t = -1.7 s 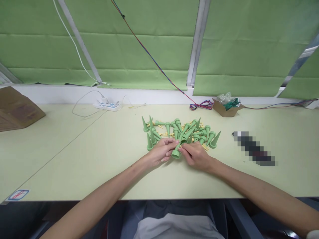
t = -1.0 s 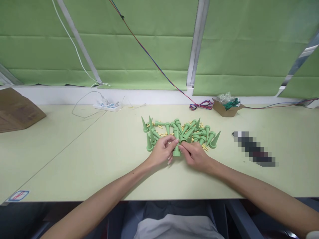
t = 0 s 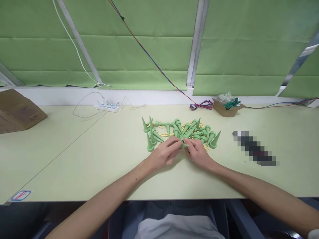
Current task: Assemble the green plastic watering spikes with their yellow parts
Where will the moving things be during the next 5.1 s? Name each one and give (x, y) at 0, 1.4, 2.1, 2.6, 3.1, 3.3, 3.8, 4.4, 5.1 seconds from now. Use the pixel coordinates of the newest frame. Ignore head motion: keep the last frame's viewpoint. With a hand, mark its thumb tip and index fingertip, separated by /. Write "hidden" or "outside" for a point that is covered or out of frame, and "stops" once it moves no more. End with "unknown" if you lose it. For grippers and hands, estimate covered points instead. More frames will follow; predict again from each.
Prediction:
left hand: (179, 151)/(186, 147) (184, 146)/(179, 148) (184, 144)/(179, 145) (182, 146)/(179, 146) (181, 141)/(177, 147) stops
right hand: (184, 138)/(191, 153) (184, 142)/(190, 153) (184, 144)/(189, 154) (185, 139)/(190, 150) (183, 142)/(189, 152) (182, 143)/(190, 152) (177, 150)/(184, 156) stops

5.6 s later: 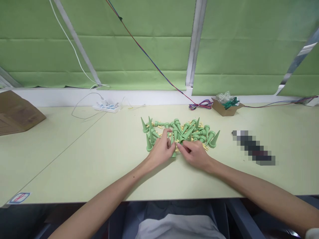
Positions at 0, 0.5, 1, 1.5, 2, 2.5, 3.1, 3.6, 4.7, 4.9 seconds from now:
green plastic watering spike: (173, 145) (171, 153) stops
yellow plastic valve body: (176, 144) (174, 153) hidden hidden hidden (175, 153) stops
yellow plastic valve pin: hidden (165, 136) (165, 136) (165, 136) (165, 135) (166, 136) (174, 141) (176, 141) stops
left hand: (176, 143)/(174, 133) (171, 146)/(172, 140) (165, 138)/(169, 138) (164, 145)/(166, 147) (165, 145)/(166, 148) (164, 141)/(167, 144) (175, 135)/(172, 141) (177, 137)/(174, 143) (174, 147)/(174, 151) (171, 147)/(173, 149)
right hand: (179, 145)/(189, 154) (176, 155)/(186, 161) (174, 156)/(184, 160) (173, 158)/(179, 160) (173, 159)/(178, 159) (178, 149)/(177, 151) (177, 147)/(176, 142) (180, 143)/(179, 143) stops

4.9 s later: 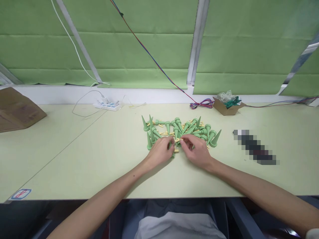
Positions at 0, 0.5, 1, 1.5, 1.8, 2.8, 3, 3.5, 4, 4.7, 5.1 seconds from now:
green plastic watering spike: (172, 151) (172, 143) stops
yellow plastic valve body: (176, 151) (173, 142) (174, 141) (173, 141) (174, 141) (173, 143) (174, 144) (174, 145) (174, 144) stops
left hand: (171, 145)/(174, 148) (169, 138)/(174, 138) (171, 136)/(176, 136) (171, 135)/(176, 135) (171, 134)/(175, 135) (172, 135)/(176, 135) (172, 136)/(176, 136) (173, 136)/(177, 137) (172, 136)/(177, 136) (169, 134)/(175, 133) (169, 135)/(175, 133)
right hand: (182, 142)/(181, 142) (183, 142)/(182, 144) (182, 145)/(180, 146) (182, 145)/(180, 145) (182, 144)/(180, 145) (179, 151)/(172, 144) (179, 152)/(172, 146) (178, 152)/(172, 149) (179, 151)/(173, 145) (183, 147)/(179, 144) (182, 147)/(178, 146)

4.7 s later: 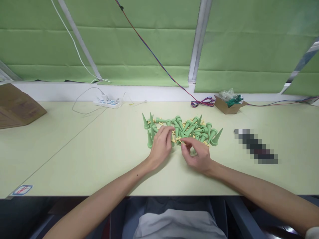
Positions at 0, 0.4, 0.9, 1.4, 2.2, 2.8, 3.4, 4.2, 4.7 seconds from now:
left hand: (170, 132)/(176, 131) (170, 133)/(176, 131) (171, 133)/(177, 131) (173, 132)/(172, 124) (181, 134)/(180, 138) (181, 135)/(180, 139) (181, 135)/(179, 139) (181, 135)/(178, 140) (179, 133)/(177, 138)
right hand: (184, 146)/(180, 142) (183, 145)/(178, 144) (182, 146)/(180, 142) (181, 144)/(178, 141) (183, 140)/(180, 139) (183, 141)/(179, 141) (183, 141)/(179, 142) (182, 138)/(184, 146) (181, 141)/(179, 140)

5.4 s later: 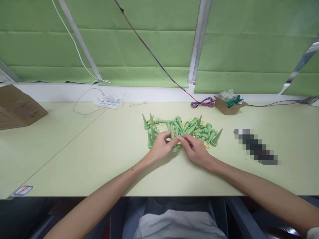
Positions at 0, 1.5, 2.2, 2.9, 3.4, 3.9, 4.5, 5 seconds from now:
right hand: (181, 140)/(182, 146) (181, 139)/(186, 149) (181, 140)/(187, 149) (181, 141)/(187, 150) (180, 143)/(179, 145) (180, 144)/(183, 150) (181, 143)/(186, 150) (182, 139)/(188, 149)

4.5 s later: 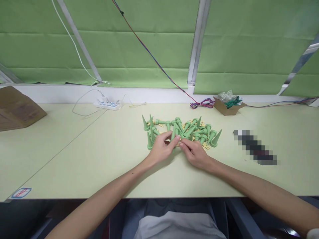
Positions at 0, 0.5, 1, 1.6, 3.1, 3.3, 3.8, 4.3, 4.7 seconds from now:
green plastic watering spike: (173, 139) (174, 138) (177, 142) (177, 144) (178, 143) (177, 141) (179, 143) (183, 144) (190, 136)
left hand: (181, 136)/(173, 144) (181, 137)/(179, 143) (184, 144)/(184, 140) (182, 146)/(186, 144) (183, 146)/(185, 141) (181, 144)/(184, 140) (182, 145)/(181, 144) (182, 147)/(182, 147) (179, 142)/(180, 134)
right hand: (180, 144)/(186, 151) (182, 141)/(187, 150) (186, 138)/(190, 149) (187, 139)/(188, 148) (187, 137)/(191, 147) (186, 137)/(192, 148) (185, 141)/(184, 140) (185, 142)/(184, 143) (193, 138)/(192, 136)

